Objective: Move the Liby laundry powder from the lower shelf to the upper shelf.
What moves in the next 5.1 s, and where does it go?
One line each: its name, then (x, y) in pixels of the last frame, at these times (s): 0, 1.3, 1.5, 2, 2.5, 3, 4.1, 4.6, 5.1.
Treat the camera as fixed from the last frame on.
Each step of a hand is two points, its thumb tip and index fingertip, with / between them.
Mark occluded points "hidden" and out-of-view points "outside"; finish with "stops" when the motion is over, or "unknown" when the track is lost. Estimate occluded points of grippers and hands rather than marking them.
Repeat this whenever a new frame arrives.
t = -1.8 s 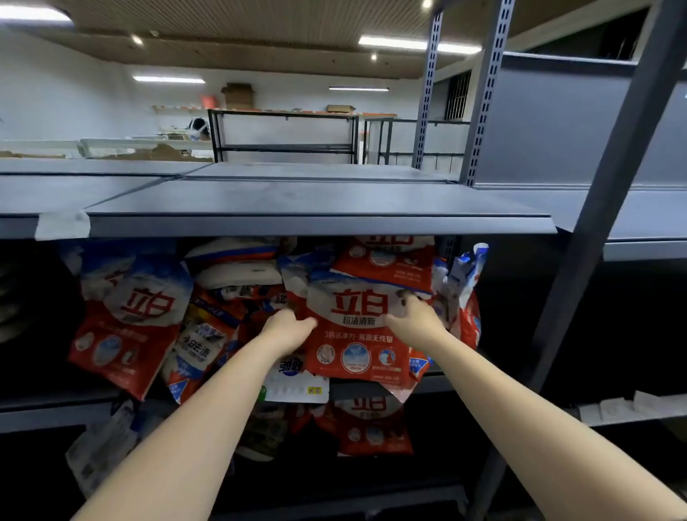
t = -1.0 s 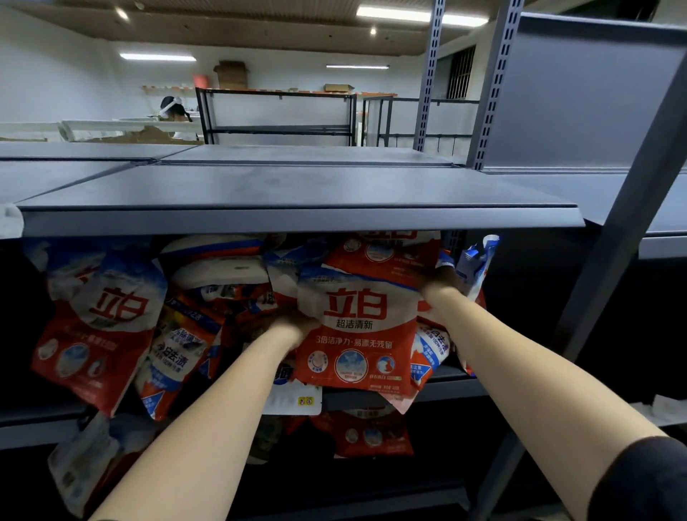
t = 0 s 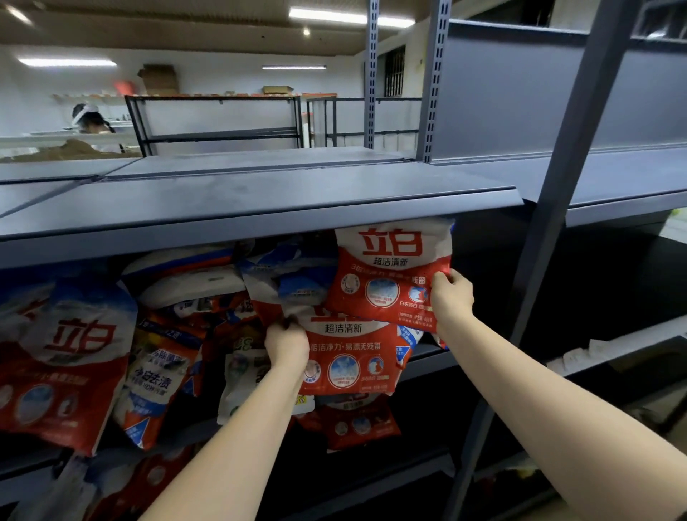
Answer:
red, white and blue Liby powder bag: (343, 333) (501, 323) (564, 308) (681, 302) outside outside outside outside (663, 99)
red, white and blue Liby powder bag: (392, 266) outside outside outside outside outside outside outside outside
left hand: (288, 326)/(291, 329) (452, 290)/(461, 324) (537, 275)/(553, 302) (686, 259)/outside outside outside outside outside outside
right hand: (436, 270)/(429, 273) outside outside outside outside outside outside outside outside

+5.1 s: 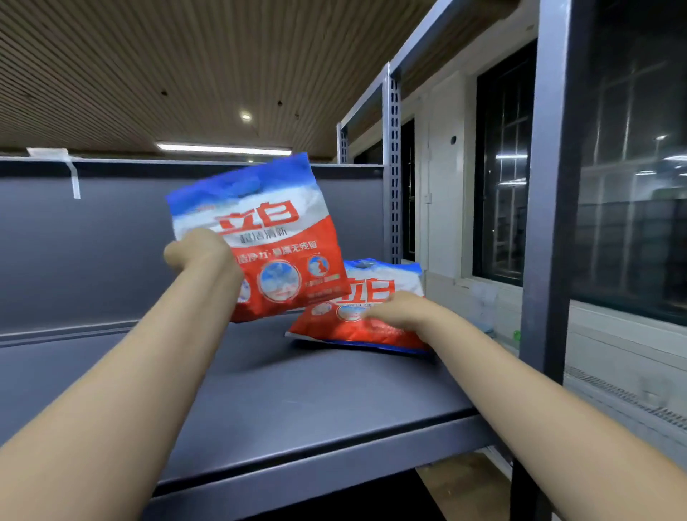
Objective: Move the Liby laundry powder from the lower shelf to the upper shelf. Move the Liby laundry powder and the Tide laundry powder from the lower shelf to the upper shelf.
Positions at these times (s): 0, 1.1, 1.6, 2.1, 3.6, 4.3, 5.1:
red, white and blue Liby powder bag: (261, 238) (272, 303) (268, 298) stops
left hand: (226, 245)/(218, 247) (238, 306)/(235, 321) outside unknown
right hand: (364, 316)/(378, 310) (312, 333)/(309, 312) (106, 449)/(111, 387) unknown

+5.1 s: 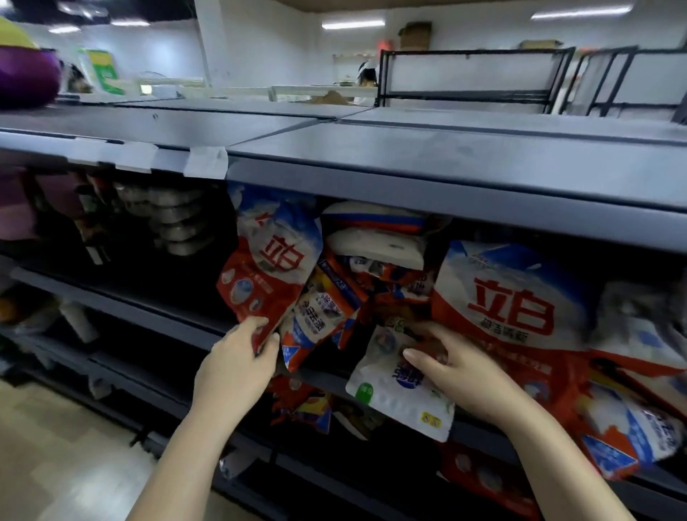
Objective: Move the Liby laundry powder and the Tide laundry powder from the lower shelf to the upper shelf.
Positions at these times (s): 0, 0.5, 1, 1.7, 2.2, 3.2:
red, white and blue Liby powder bag: (274, 269) (272, 269) (272, 269) (265, 263) (324, 280) outside
orange Tide powder bag: (320, 312) (320, 312) (327, 317) (327, 326) (402, 378) hidden
left hand: (276, 327)/(269, 311) (251, 279)/(245, 261) (247, 257)/(246, 245) (223, 229)/(234, 241) (273, 250)/(285, 256) outside
right hand: (405, 347)/(406, 320) (319, 323)/(338, 319) (305, 317)/(330, 307) (321, 307)/(318, 303) (438, 382)/(427, 375) unknown

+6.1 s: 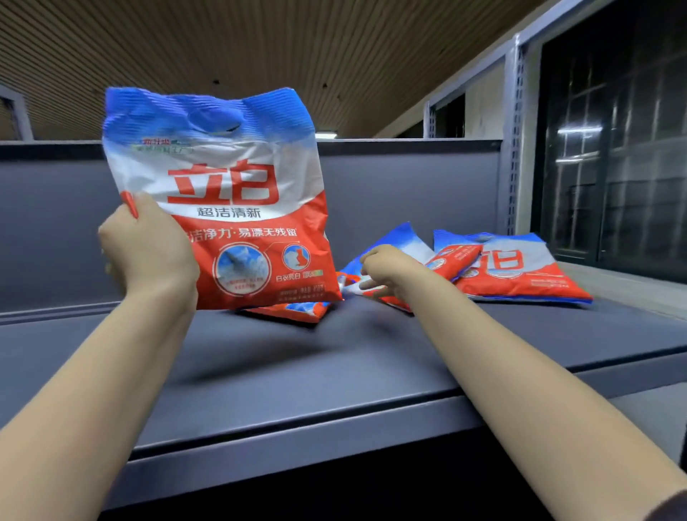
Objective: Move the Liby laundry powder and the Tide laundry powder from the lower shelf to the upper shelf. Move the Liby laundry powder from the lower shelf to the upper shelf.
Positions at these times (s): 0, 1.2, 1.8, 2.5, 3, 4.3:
red, white and blue Liby powder bag: (223, 204) (400, 248) (384, 249) stops
left hand: (140, 191)/(179, 211) (421, 252)/(409, 257) (305, 300)/(297, 293) outside unknown
right hand: (366, 268)/(361, 264) (500, 275)/(496, 269) (429, 326)/(423, 296) outside outside unknown

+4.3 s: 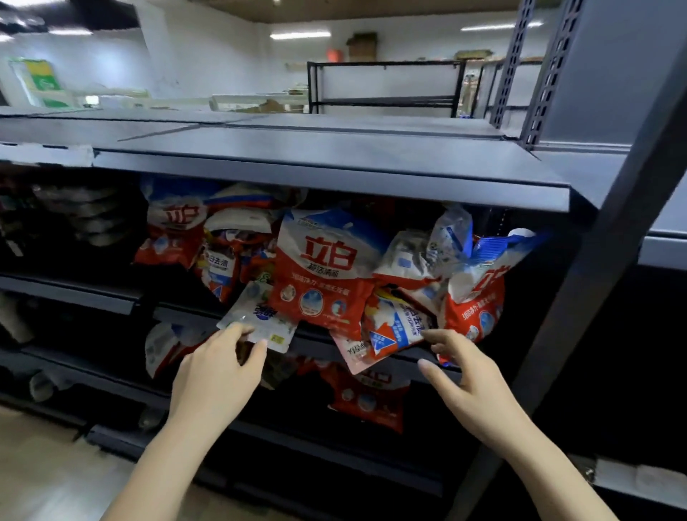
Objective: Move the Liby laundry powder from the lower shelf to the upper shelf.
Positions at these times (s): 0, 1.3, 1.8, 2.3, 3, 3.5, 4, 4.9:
red, white and blue Liby powder bag: (325, 269) hidden hidden (320, 271) (294, 252) (329, 293) (473, 346) outside
Liby powder bag with open handle: (480, 290) (474, 314) (467, 321) (461, 327) (446, 332) (536, 439) outside hidden
right hand: (419, 361)/(417, 336) (454, 325)/(479, 320) unknown

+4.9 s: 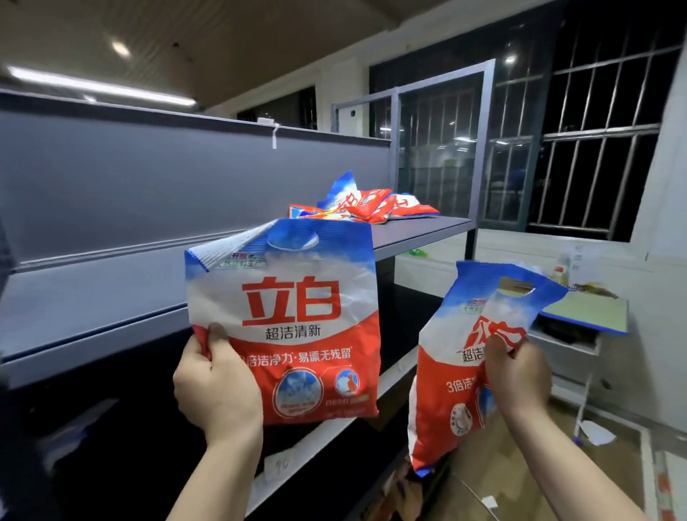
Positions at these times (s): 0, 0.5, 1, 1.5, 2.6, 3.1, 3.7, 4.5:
red, white and blue Liby powder bag: (288, 322) (360, 219) (388, 190) (411, 181) (367, 155) (373, 178) (397, 177) (433, 178)
Liby powder bag with open handle: (472, 354) (495, 260) (484, 213) (455, 183) (403, 190) (408, 190) (422, 186) (457, 188)
left hand: (207, 323)/(226, 331) (304, 226)/(316, 236) (342, 199)/(353, 198) (371, 184)/(370, 187) (345, 169)/(334, 166) (388, 186)/(371, 183) (383, 192)/(379, 197) (402, 227)/(392, 227)
right hand: (496, 337)/(488, 355) (518, 251)/(511, 268) (501, 204)/(494, 215) (467, 183)/(460, 186) (394, 188)/(387, 192) (397, 188)/(390, 190) (409, 191)/(405, 187) (433, 225)/(427, 219)

